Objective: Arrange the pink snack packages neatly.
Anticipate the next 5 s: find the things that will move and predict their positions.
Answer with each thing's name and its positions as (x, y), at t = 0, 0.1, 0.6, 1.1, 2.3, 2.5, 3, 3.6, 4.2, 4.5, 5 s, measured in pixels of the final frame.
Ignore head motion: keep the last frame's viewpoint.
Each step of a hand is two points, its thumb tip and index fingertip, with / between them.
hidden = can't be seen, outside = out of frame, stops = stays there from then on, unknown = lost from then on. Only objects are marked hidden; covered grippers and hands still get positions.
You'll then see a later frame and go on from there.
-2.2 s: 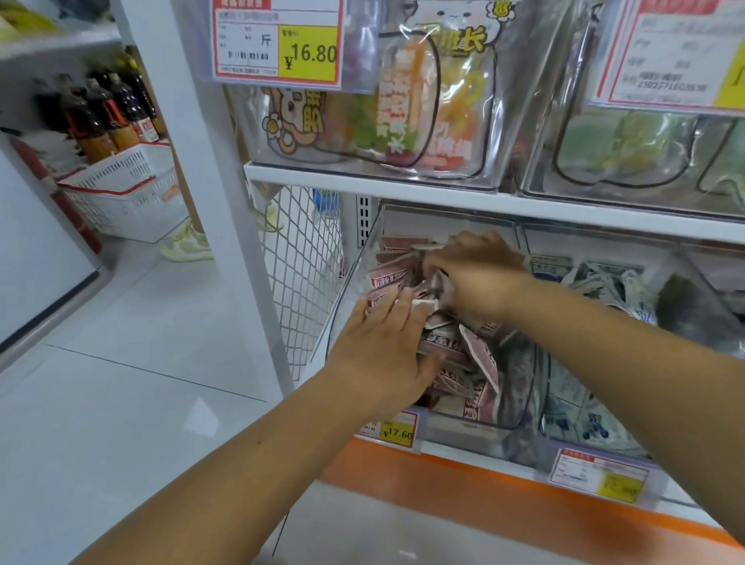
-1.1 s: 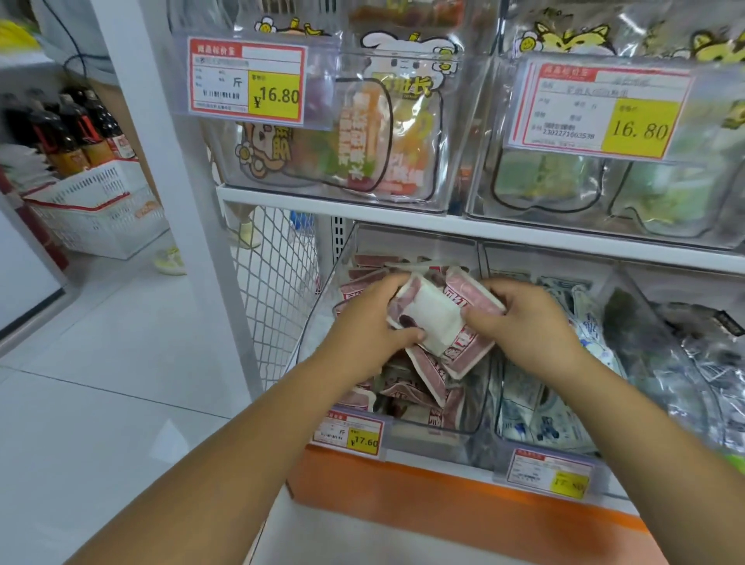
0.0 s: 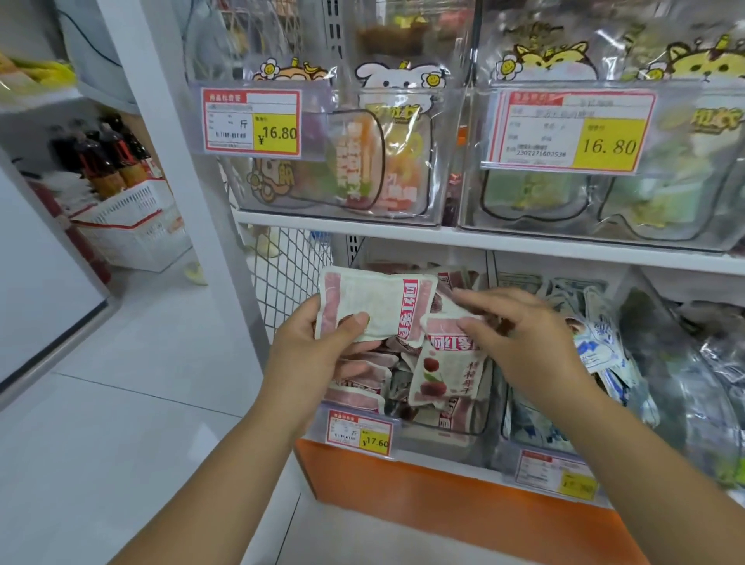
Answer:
pink snack packet: (375, 305) (374, 306) (399, 344) (346, 338) (320, 315) (317, 315) (329, 312) (338, 318) (279, 301) (281, 305) (331, 304)
pink snack packet: (448, 359) (447, 356) (443, 346) (440, 337) (358, 338) (352, 337) (370, 340) (377, 323) (308, 305) (308, 311) (360, 306)
pink snack packet: hidden hidden hidden (457, 372) (446, 348) (446, 353) (442, 341) (409, 368) (339, 335) (342, 339) (392, 331)
pink snack packet: hidden hidden hidden (424, 374) (424, 374) (424, 374) hidden hidden (429, 366) (423, 354) (458, 347)
left hand: (364, 318)/(358, 298) (364, 320)/(357, 296) (403, 366)/(386, 308) (349, 344)/(352, 326) (354, 335)/(350, 318) (350, 334)/(351, 318) (375, 334)/(367, 318) (390, 330)/(387, 313) (343, 350)/(321, 308) (345, 354)/(322, 312) (398, 340)/(363, 307)
right hand: (461, 322)/(455, 289) (461, 311)/(456, 282) (418, 336)/(402, 310) (462, 362)/(430, 334) (443, 339)/(415, 313) (448, 369)/(417, 313) (416, 313)/(430, 309) (403, 373)/(402, 320) (428, 377)/(432, 340) (429, 354)/(427, 345) (469, 312)/(462, 305)

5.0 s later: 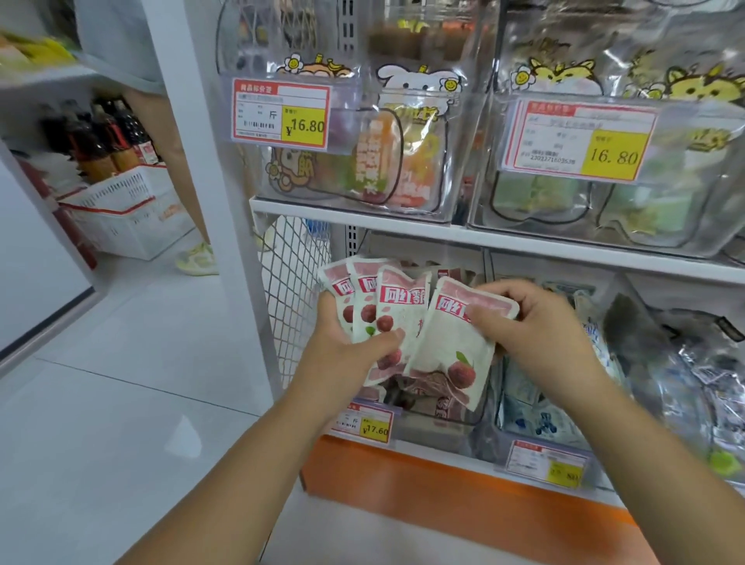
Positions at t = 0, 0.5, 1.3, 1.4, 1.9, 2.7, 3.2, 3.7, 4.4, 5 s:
pink snack packet: (339, 295) (333, 302) (292, 296) (292, 297) (332, 298) (263, 287) (286, 284) (259, 273) (263, 271) (307, 310)
pink snack packet: (367, 298) (354, 298) (322, 299) (321, 299) (362, 296) (298, 278) (320, 276) (294, 264) (299, 263) (338, 291)
pink snack packet: (397, 323) (394, 319) (359, 320) (359, 322) (392, 287) (323, 281) (347, 280) (322, 266) (328, 267) (366, 283)
pink snack packet: (459, 340) (447, 385) (437, 386) (439, 385) (411, 340) (326, 341) (346, 342) (328, 322) (332, 324) (361, 339)
pink snack packet: hidden hidden hidden hidden hidden hidden hidden hidden (394, 304) (416, 350)
left hand: (402, 332)/(369, 299) (398, 331)/(380, 303) (355, 330)/(329, 298) (355, 331)/(329, 299) (418, 353)/(371, 304) (338, 352)/(312, 291) (362, 353)/(329, 296) (341, 335)/(305, 277) (347, 337)/(310, 280) (392, 343)/(359, 316)
right hand: (471, 307)/(465, 300) (417, 350)/(408, 306) (449, 370)/(395, 370) (443, 382)/(412, 362) (399, 325)/(404, 305) (448, 330)/(433, 330) (444, 352)/(430, 332) (412, 345)/(401, 304) (396, 299)/(400, 303) (437, 294)/(433, 297)

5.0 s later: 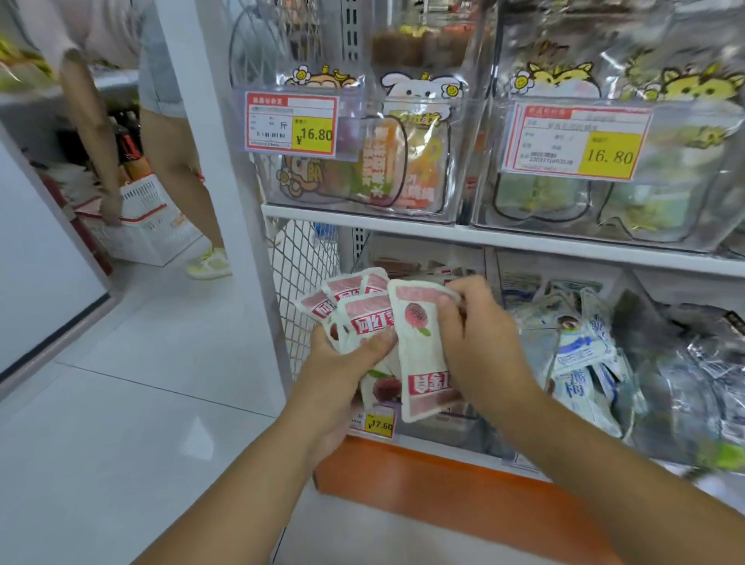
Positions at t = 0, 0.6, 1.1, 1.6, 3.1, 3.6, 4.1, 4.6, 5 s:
pink snack packet: (318, 310) (308, 305) (327, 292) (347, 293) (304, 275) stops
pink snack packet: (347, 291) (334, 289) (360, 282) (385, 290) (340, 271) stops
pink snack packet: (374, 283) (362, 278) (389, 282) (412, 296) (368, 277) stops
pink snack packet: (370, 338) (349, 334) (379, 340) (365, 337) (322, 317) (321, 312) (319, 314) stops
pink snack packet: (424, 347) (401, 341) (472, 333) (409, 372) (366, 348) (367, 344) (363, 346) stops
pink snack packet: (442, 284) (442, 284) (442, 284) (442, 284) (436, 282) (430, 258) (420, 280) (428, 290) (445, 279)
left hand: (400, 340)/(368, 316) (389, 329)/(356, 309) (407, 330)/(361, 302) (414, 372)/(377, 316) (364, 339)/(331, 289) (363, 336)/(332, 287) (362, 336)/(328, 287) (364, 339)/(329, 290) (364, 342)/(329, 291)
right hand: (443, 292)/(439, 296) (417, 417)/(404, 333) (491, 328)/(481, 324) (429, 334)/(425, 330) (449, 289)/(452, 277) (454, 271)/(451, 274) (445, 276)/(439, 259) (418, 255)/(432, 276) (466, 258)/(444, 257)

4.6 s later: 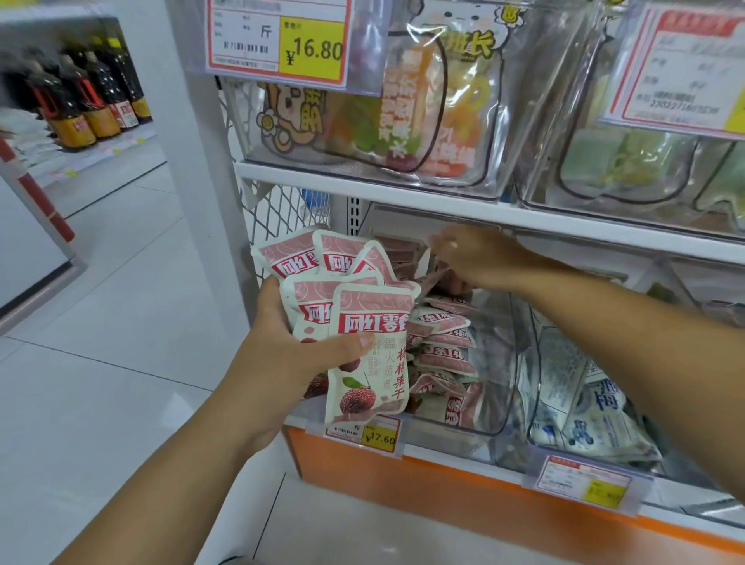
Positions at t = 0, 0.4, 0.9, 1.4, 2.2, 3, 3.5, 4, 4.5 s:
pink snack packet: (289, 257) (289, 259) (287, 262) (286, 262) (287, 262) (282, 262) (290, 263) (293, 264) (315, 266)
pink snack packet: (338, 254) (338, 256) (335, 257) (335, 257) (337, 260) (333, 258) (339, 259) (342, 261) (364, 262)
pink snack packet: (374, 261) (373, 264) (372, 265) (370, 264) (372, 268) (368, 265) (375, 271) (377, 272) (400, 272)
pink snack packet: (312, 312) (312, 316) (309, 316) (308, 316) (309, 319) (304, 318) (313, 322) (315, 323) (335, 320)
pink snack packet: (368, 353) (368, 357) (366, 357) (365, 358) (366, 362) (362, 359) (370, 367) (371, 366) (393, 365)
pink snack packet: (436, 277) (456, 264) (442, 271) (447, 298) (448, 285) (466, 312) (443, 302) (450, 324) (446, 298)
left hand: (369, 345)/(324, 278) (370, 349)/(324, 279) (364, 351)/(324, 280) (363, 351)/(322, 279) (368, 356)/(325, 282) (360, 350)/(318, 280) (371, 354)/(325, 284) (366, 348)/(326, 286) (389, 352)/(348, 293)
right hand: (429, 236)/(442, 261) (483, 241)/(457, 239) (452, 303)/(449, 291) (466, 286)/(471, 291) (467, 261)/(469, 263) (467, 300)/(478, 300) (443, 368)/(435, 330) (463, 311)/(454, 308) (464, 321)/(480, 315)

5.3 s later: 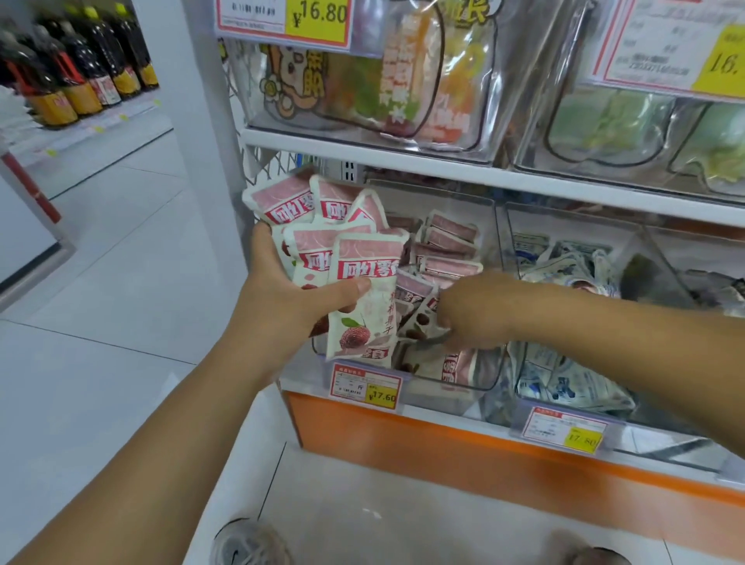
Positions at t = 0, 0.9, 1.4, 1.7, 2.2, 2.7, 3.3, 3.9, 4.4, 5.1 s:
pink snack packet: (282, 203) (275, 214) (337, 222) (313, 215) (347, 225) (320, 221) (321, 233) (326, 233) (339, 237) (296, 279)
pink snack packet: (334, 200) (328, 211) (383, 215) (372, 216) (430, 240) hidden hidden hidden hidden hidden
pink snack packet: (368, 212) (362, 220) (425, 217) (412, 256) (447, 285) (444, 347) (440, 337) (444, 348) hidden hidden
pink snack packet: (312, 259) (306, 270) (368, 283) (345, 290) (368, 302) (339, 293) (333, 306) (336, 308) (351, 312) (393, 312)
pink snack packet: (364, 297) (359, 308) (438, 308) (454, 327) (447, 366) stops
pink snack packet: (446, 365) (437, 350) hidden hidden hidden hidden hidden hidden hidden hidden
left hand: (363, 286)/(310, 225) (357, 290)/(304, 229) (433, 286)/(372, 240) (374, 281)/(338, 239) (397, 296)/(365, 247) (365, 285)/(341, 243) (362, 302)/(336, 255) (366, 301)/(340, 253) (382, 302)/(356, 257) (301, 291)/(305, 263)
right hand: (439, 344)/(463, 334) (436, 341)/(430, 284) (431, 301)/(443, 226) (447, 306)/(465, 307) (444, 281)/(447, 267) (435, 346)/(444, 325) (436, 333)/(446, 319) (431, 347)/(435, 324) (390, 318)/(399, 246) (396, 314)/(408, 276)

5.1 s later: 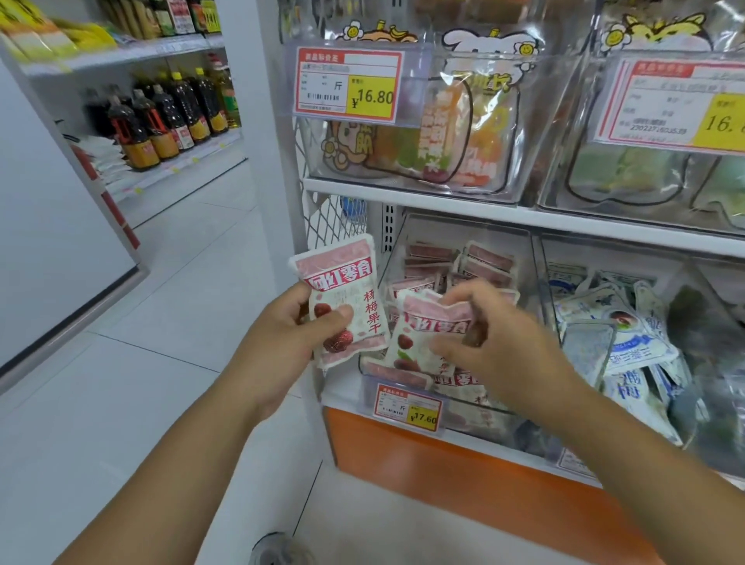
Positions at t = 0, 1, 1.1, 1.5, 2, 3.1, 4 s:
pink snack packet: (342, 302) (445, 335) (454, 341) (439, 339) hidden (422, 336) hidden
pink snack packet: (428, 334) (481, 367) (483, 367) (484, 357) (480, 363) stops
left hand: (347, 312)/(351, 288) (441, 344)/(449, 304) (452, 338)/(474, 308) (436, 334)/(448, 288) (446, 330)/(433, 289) (403, 334)/(402, 309) (444, 319)/(431, 282)
right hand: (431, 337)/(442, 302) (479, 361)/(468, 352) (476, 367)/(471, 357) (481, 372)/(490, 370) (442, 289)/(454, 297) (416, 294)/(417, 297) (443, 289)/(441, 275)

